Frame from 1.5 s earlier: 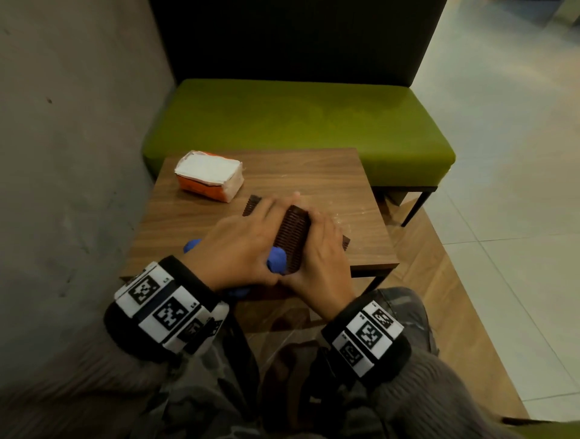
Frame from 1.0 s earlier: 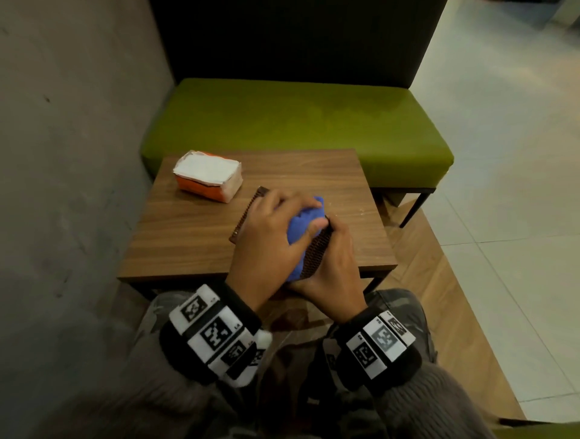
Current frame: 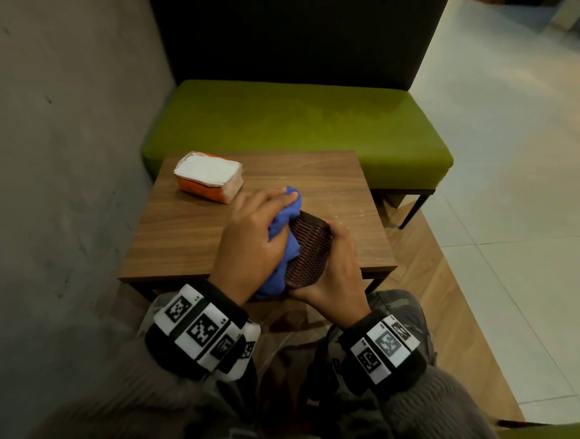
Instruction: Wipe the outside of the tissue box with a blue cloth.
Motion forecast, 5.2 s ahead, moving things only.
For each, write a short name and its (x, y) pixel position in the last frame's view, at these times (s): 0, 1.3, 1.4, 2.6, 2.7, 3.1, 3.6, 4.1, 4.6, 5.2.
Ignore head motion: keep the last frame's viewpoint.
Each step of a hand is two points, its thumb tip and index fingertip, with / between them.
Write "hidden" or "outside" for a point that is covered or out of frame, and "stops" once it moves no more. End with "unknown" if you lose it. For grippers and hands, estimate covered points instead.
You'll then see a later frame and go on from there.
dark brown woven tissue box: (295, 244) (275, 232) (293, 240) (291, 252) (285, 252) (280, 254) (297, 240) (276, 249) (281, 248) (262, 248)
blue cloth: (285, 240) (296, 266) (278, 257) (268, 251) (258, 251) (246, 252) (204, 279) (242, 263) (241, 238) (297, 242)
left hand: (285, 223)/(297, 195) (296, 265)/(314, 236) (272, 239)/(284, 211) (277, 220)/(280, 198) (266, 214)/(267, 199) (243, 210)/(247, 199) (237, 276)/(238, 221) (257, 287)/(269, 204) (265, 206)/(247, 195) (311, 246)/(316, 223)
right hand: (280, 280)/(319, 222) (280, 272)/(318, 220) (279, 280)/(319, 219) (277, 290)/(309, 230) (275, 289)/(306, 229) (277, 294)/(308, 233) (301, 284)/(333, 221) (283, 290)/(330, 197) (272, 273)/(310, 214) (272, 282)/(309, 226)

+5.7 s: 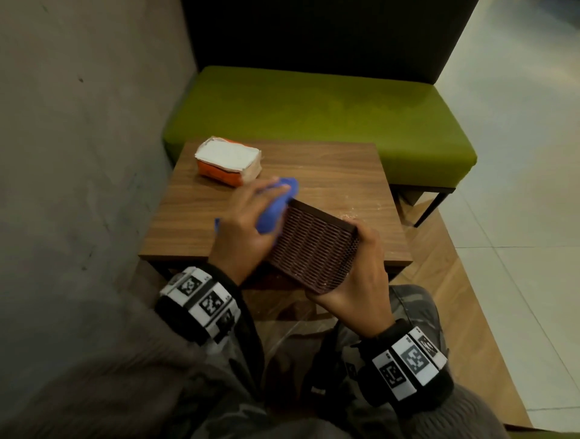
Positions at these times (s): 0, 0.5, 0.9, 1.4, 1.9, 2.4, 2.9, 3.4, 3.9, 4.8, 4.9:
dark brown woven tissue box: (304, 244) (305, 232) (293, 216) (312, 236) (316, 231) (328, 243) (317, 247) (336, 233) (313, 241) (316, 248) (310, 250)
blue cloth: (275, 206) (266, 196) (323, 248) (257, 221) (255, 228) (303, 236) (273, 236) (241, 256) (290, 257) (273, 238) (267, 238)
left hand: (282, 211)/(284, 187) (276, 198)/(274, 178) (335, 253)/(350, 228) (267, 230)/(271, 205) (261, 213)/(261, 198) (317, 205)/(320, 181) (286, 201)/(288, 186) (275, 261)/(291, 184) (297, 272)/(326, 195) (284, 258)/(288, 213) (277, 230)/(283, 214)
right hand: (298, 276)/(341, 219) (302, 271)/(348, 211) (295, 242)/(340, 207) (306, 276)/(355, 217) (311, 272)/(359, 218) (311, 269)/(356, 216) (313, 285)/(355, 224) (352, 282)/(385, 216) (292, 275)/(357, 198) (305, 281)/(351, 227) (300, 281)/(341, 226)

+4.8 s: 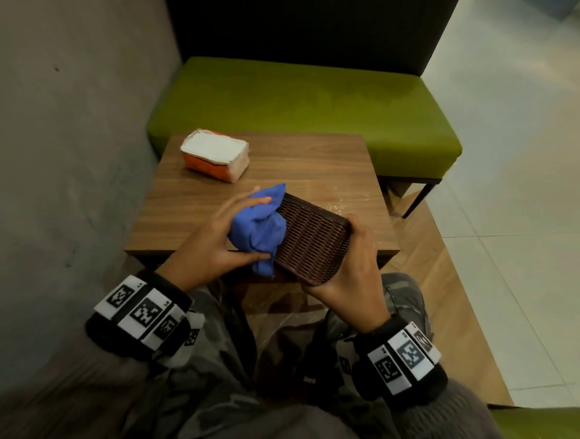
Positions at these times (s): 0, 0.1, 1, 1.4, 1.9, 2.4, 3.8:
dark brown woven tissue box: (304, 237) (298, 239) (300, 244) (307, 243) (296, 220) (304, 239) (313, 200)
blue cloth: (260, 228) (254, 228) (282, 201) (291, 217) (319, 247) (243, 231) (271, 274)
left hand: (272, 248)/(275, 204) (263, 220)/(270, 204) (299, 194)/(291, 177) (307, 207)/(301, 194) (320, 263)/(335, 234) (252, 197)/(254, 195) (298, 226)/(299, 219)
right hand: (293, 270)/(337, 215) (287, 270)/(328, 215) (292, 271)/(327, 217) (282, 264)/(323, 217) (298, 261)/(331, 214) (295, 276)/(335, 213) (346, 230)/(334, 222)

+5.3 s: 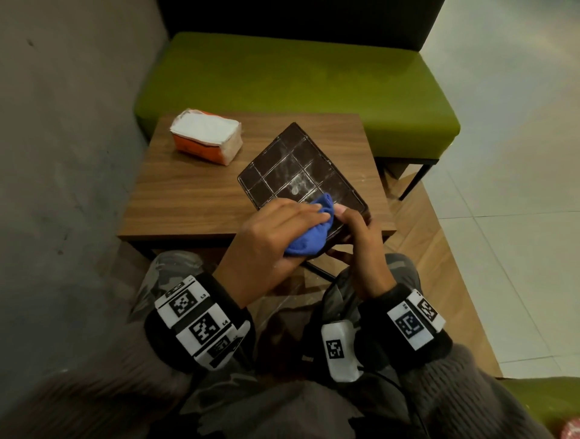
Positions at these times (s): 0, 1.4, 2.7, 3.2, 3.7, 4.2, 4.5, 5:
dark brown woven tissue box: (303, 186) (298, 184) (309, 203) (309, 208) (304, 217) (304, 212) (307, 220) (304, 219)
blue cloth: (312, 233) (312, 232) (295, 257) (266, 222) (282, 258) (257, 225) (250, 229) (254, 240)
left hand: (313, 245)/(325, 214) (315, 240)/(324, 216) (302, 271)/(311, 245) (268, 235)/(275, 210) (281, 271)/(292, 247) (260, 236)/(269, 220) (254, 242)/(263, 222) (252, 251)/(261, 232)
right hand: (335, 205)/(339, 207) (329, 198)/(336, 206) (353, 213)/(353, 215) (349, 215)/(355, 210) (346, 218)/(355, 212) (341, 221)/(353, 212) (345, 226)/(356, 211) (342, 224)/(352, 209)

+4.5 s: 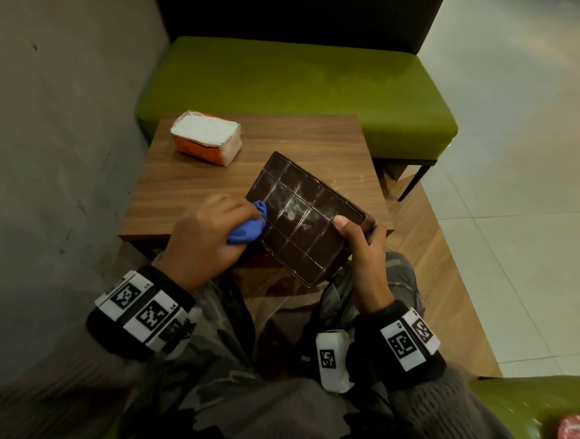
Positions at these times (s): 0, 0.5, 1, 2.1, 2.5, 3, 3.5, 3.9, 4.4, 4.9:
dark brown woven tissue box: (304, 217) (301, 217) (296, 219) (292, 219) (294, 218) (293, 215) (295, 219) (295, 218) (297, 215) (299, 212)
blue cloth: (248, 226) (252, 237) (236, 225) (246, 212) (262, 229) (265, 223) (268, 226) (280, 230) (284, 229) (283, 243)
left hand: (252, 238)/(261, 220) (250, 247)/(259, 229) (239, 235)/(247, 216) (246, 222)/(255, 200) (265, 238)/(276, 217) (267, 234)/(278, 213) (277, 235)/(281, 215) (285, 240)/(292, 219) (288, 237)/(298, 215) (284, 253)/(292, 228)
right hand: (340, 222)/(353, 208) (338, 220)/(348, 207) (331, 226)/(345, 206) (325, 226)/(342, 202) (328, 222)/(342, 202) (325, 222)/(344, 199) (320, 222)/(346, 202) (326, 221)/(344, 203) (325, 217)/(347, 201) (328, 212)/(349, 200)

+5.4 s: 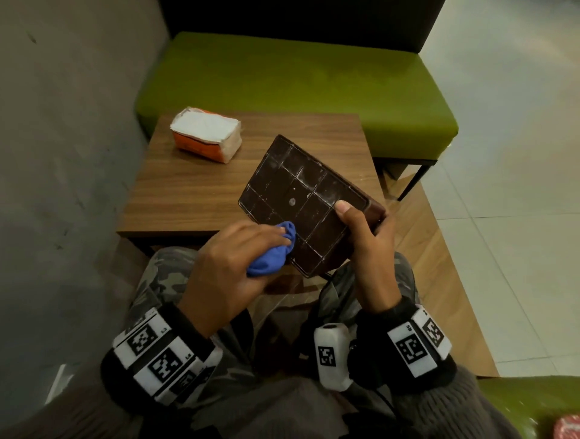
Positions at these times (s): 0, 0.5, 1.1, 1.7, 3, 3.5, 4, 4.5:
dark brown woven tissue box: (306, 205) (301, 206) (310, 200) (309, 192) (310, 198) (299, 224) (300, 176) (321, 218)
blue cloth: (273, 253) (279, 254) (298, 288) (308, 275) (304, 254) (200, 261) (254, 274) (223, 196)
left hand: (280, 263)/(287, 238) (279, 269)/(293, 234) (301, 298)/(316, 263) (325, 274)/(327, 251) (302, 268)/(314, 234) (226, 163)/(209, 170) (274, 218)/(292, 223) (219, 166)/(225, 155)
right hand: (341, 207)/(358, 196) (331, 208)/(351, 204) (342, 204)/(361, 201) (341, 202)/(362, 194) (350, 204)/(362, 197) (353, 204)/(329, 203) (317, 223)/(318, 210) (340, 220)/(352, 212)

